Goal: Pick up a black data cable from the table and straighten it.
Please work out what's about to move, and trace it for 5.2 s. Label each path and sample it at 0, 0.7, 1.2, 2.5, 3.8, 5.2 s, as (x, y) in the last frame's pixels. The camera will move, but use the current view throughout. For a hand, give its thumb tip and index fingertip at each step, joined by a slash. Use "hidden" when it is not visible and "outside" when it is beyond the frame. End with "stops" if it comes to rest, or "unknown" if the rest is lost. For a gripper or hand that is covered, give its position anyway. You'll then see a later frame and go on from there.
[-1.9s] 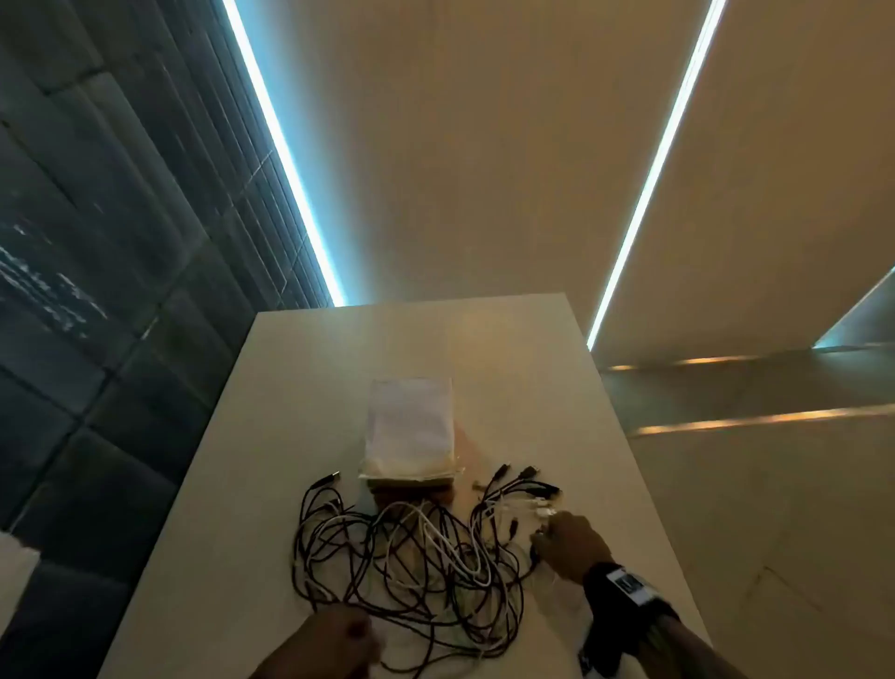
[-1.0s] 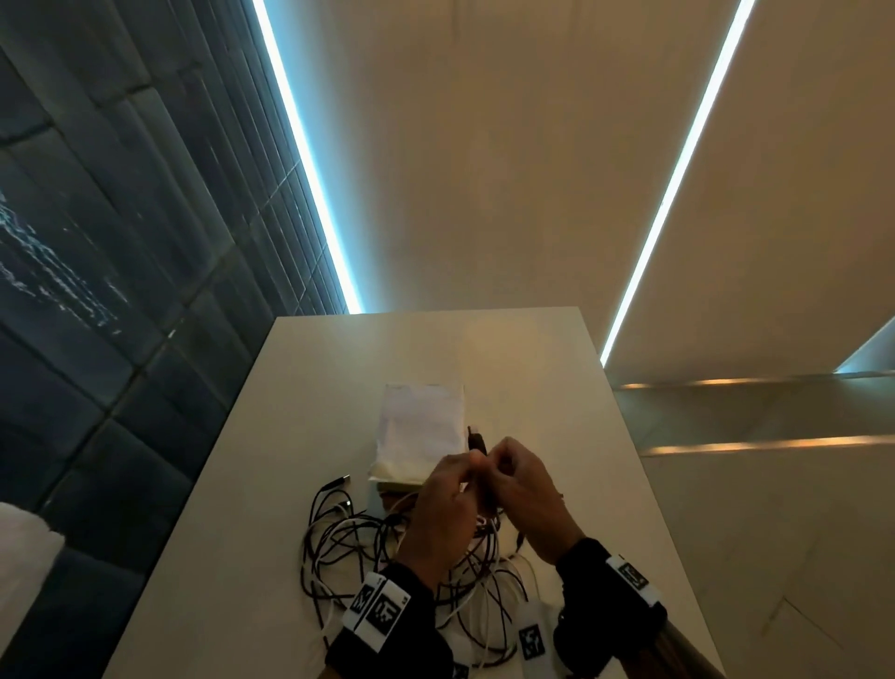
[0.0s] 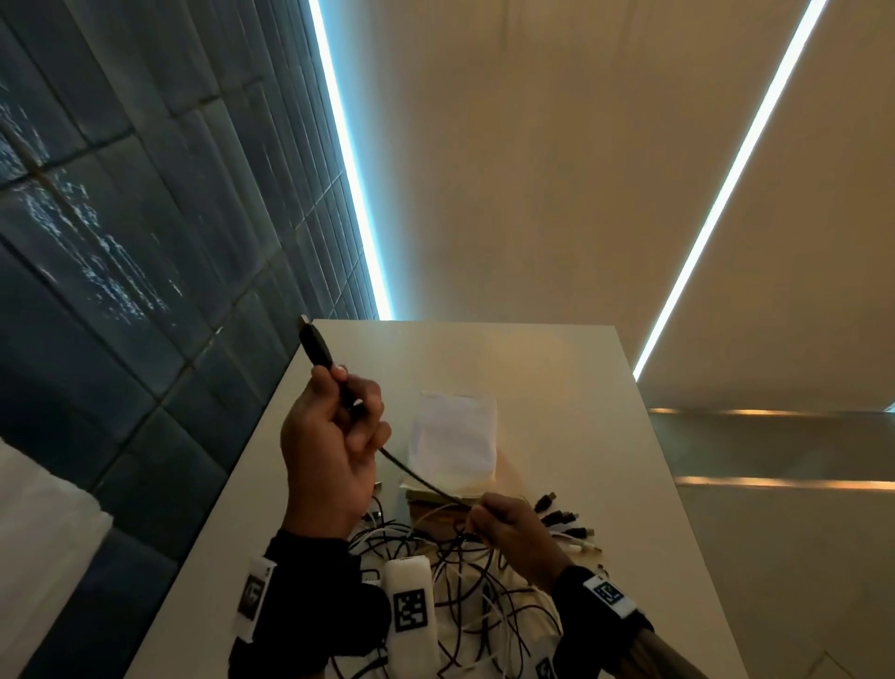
black data cable with oval plug: (322, 353) (408, 410) (374, 391) (386, 398) (399, 418) (396, 420)
left hand: (324, 365)/(348, 375) (406, 424)/(426, 445) (371, 411)/(391, 429) (382, 418)/(400, 439) (390, 436)/(412, 457) (385, 433)/(403, 452)
right hand: (473, 508)/(471, 531) (447, 492)/(456, 523) (461, 520)/(460, 544) (453, 515)/(455, 547) (434, 502)/(439, 526) (434, 468)/(436, 477)

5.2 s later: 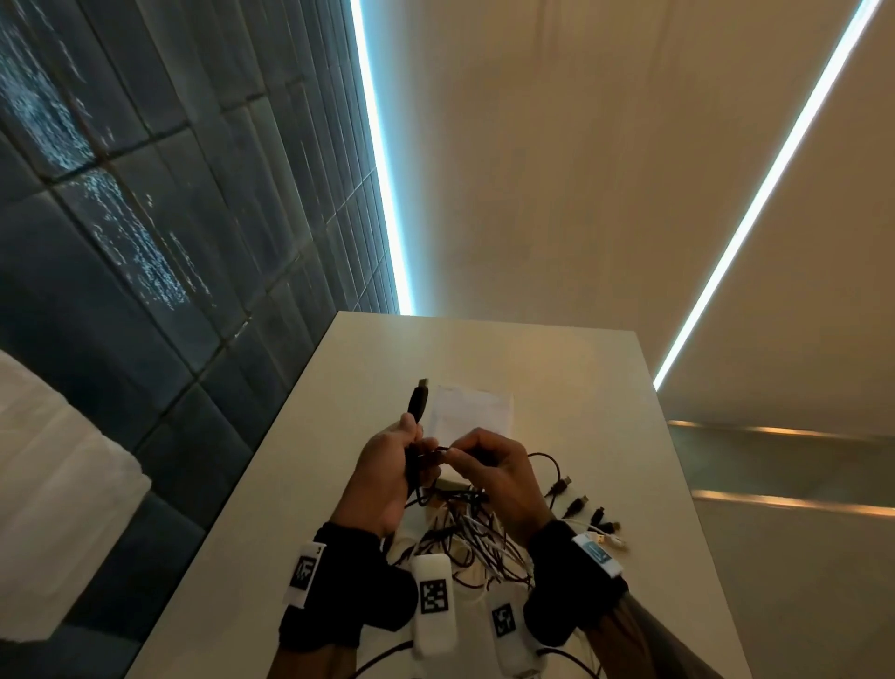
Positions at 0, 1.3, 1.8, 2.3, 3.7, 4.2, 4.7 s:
black data cable with oval plug: (417, 405) (377, 389) hidden hidden (539, 380) hidden hidden
left hand: (406, 416)/(423, 435) (368, 404)/(388, 425) unknown
right hand: (451, 452)/(452, 461) (603, 505)/(609, 538) unknown

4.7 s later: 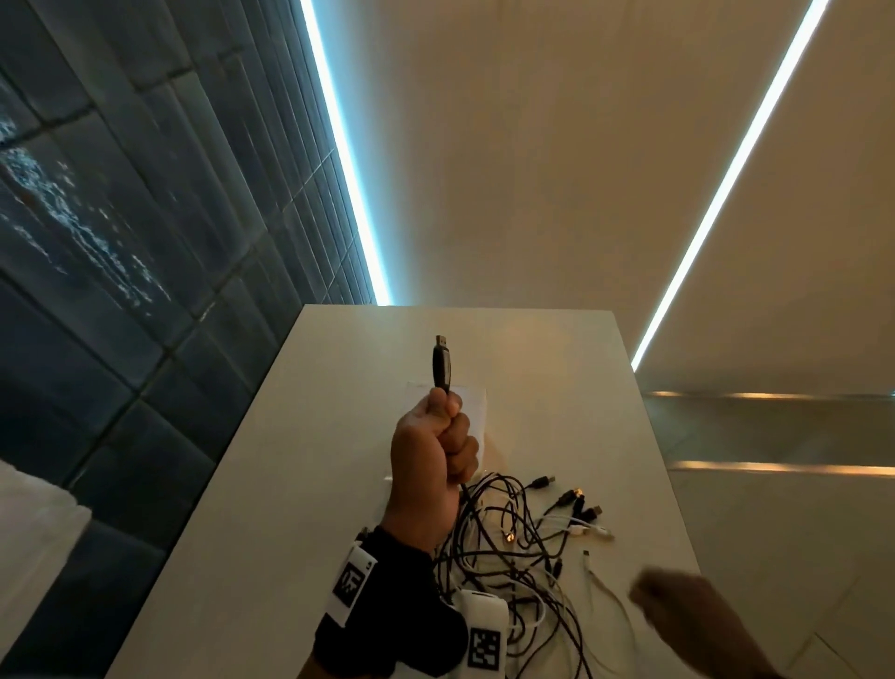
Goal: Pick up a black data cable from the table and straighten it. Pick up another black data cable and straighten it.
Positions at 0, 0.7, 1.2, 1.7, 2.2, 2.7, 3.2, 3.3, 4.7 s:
black data cable with oval plug: hidden (425, 392) (429, 407) (401, 394) (330, 396) (322, 416) (338, 410) (330, 408) (310, 405)
black USB data cable: (538, 483) (519, 451) (445, 409) (414, 395) (403, 490) (420, 495) (403, 426) (406, 436) (392, 439)

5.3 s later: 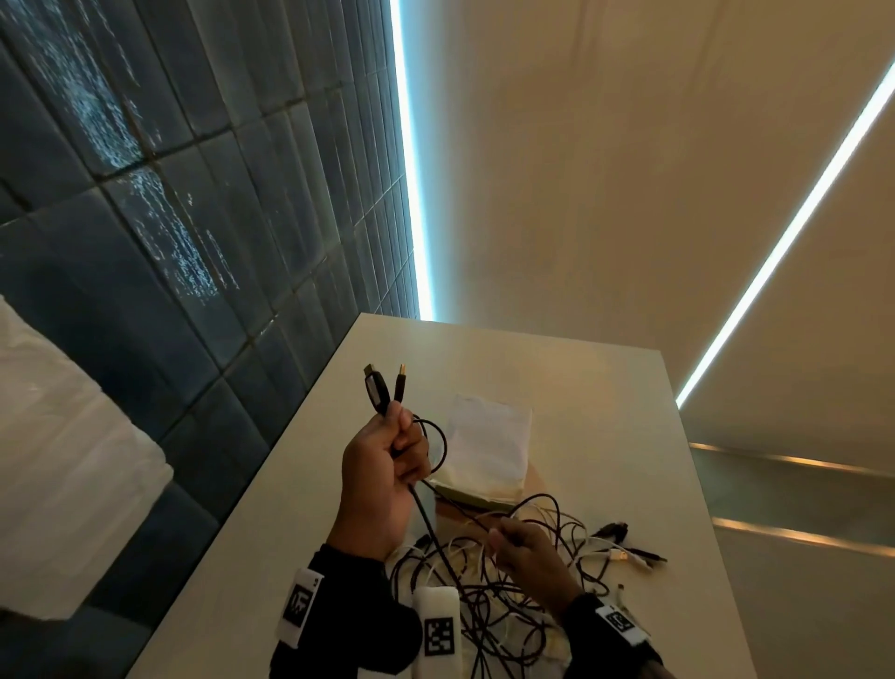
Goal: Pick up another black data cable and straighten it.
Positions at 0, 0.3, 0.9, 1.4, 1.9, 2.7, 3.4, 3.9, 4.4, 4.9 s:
black data cable with oval plug: (378, 392) (375, 403) (385, 393) (366, 391) (357, 406) (374, 400) (363, 408) (358, 393) (346, 392) (335, 402)
black USB data cable: (442, 442) (437, 451) (456, 435) (438, 437) (425, 453) (441, 443) (419, 457) (436, 429) (422, 432) (401, 447)
left hand: (394, 406)/(405, 428) (396, 415)/(407, 432) (406, 403)/(416, 422) (387, 405)/(397, 424) (379, 419)/(393, 436) (398, 412)/(407, 432) (385, 420)/(396, 436) (380, 404)/(393, 421) (369, 403)/(380, 423) (360, 415)/(372, 431)
right hand: (488, 529)/(496, 553) (500, 496)/(499, 513) (452, 488)/(453, 511) (475, 527)/(478, 550) (493, 481)/(495, 498) (471, 521)/(479, 547) (472, 460)/(470, 474) (435, 473)/(433, 494) (457, 519)/(460, 542) (460, 483)/(458, 500)

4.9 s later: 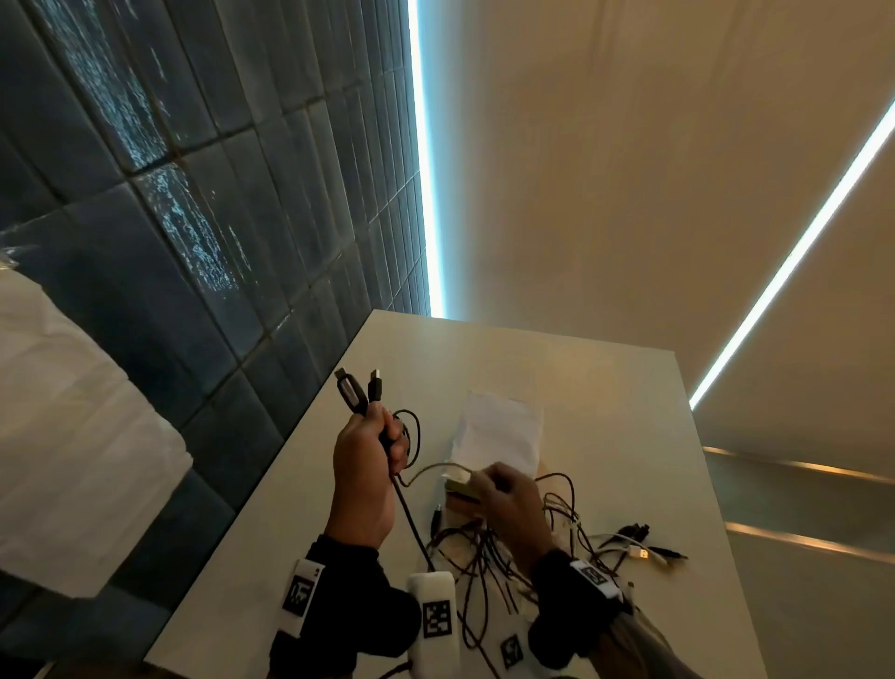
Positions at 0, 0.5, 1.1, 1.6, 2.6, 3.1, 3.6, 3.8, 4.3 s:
black data cable with oval plug: (352, 393) (380, 391) (356, 374) (371, 389) (359, 376) (354, 397) (387, 395) (370, 376) (344, 365)
black USB data cable: (415, 440) (440, 425) (423, 417) (421, 443) (434, 425) (414, 449) (447, 433) (437, 420) (414, 411)
left hand: (376, 407)/(388, 423) (398, 402)/(412, 420) (377, 388)/(387, 411) (392, 405)/(401, 423) (381, 394)/(388, 416) (377, 417)/(383, 435) (406, 410)/(415, 429) (390, 393)/(399, 414) (366, 385)/(373, 410)
right hand: (472, 477)/(470, 494) (440, 465)/(439, 479) (458, 498)/(463, 529) (468, 453)/(468, 470) (457, 499)/(458, 531) (459, 466)/(458, 480) (441, 470)/(437, 486) (456, 481)/(454, 510) (457, 498)/(455, 526)

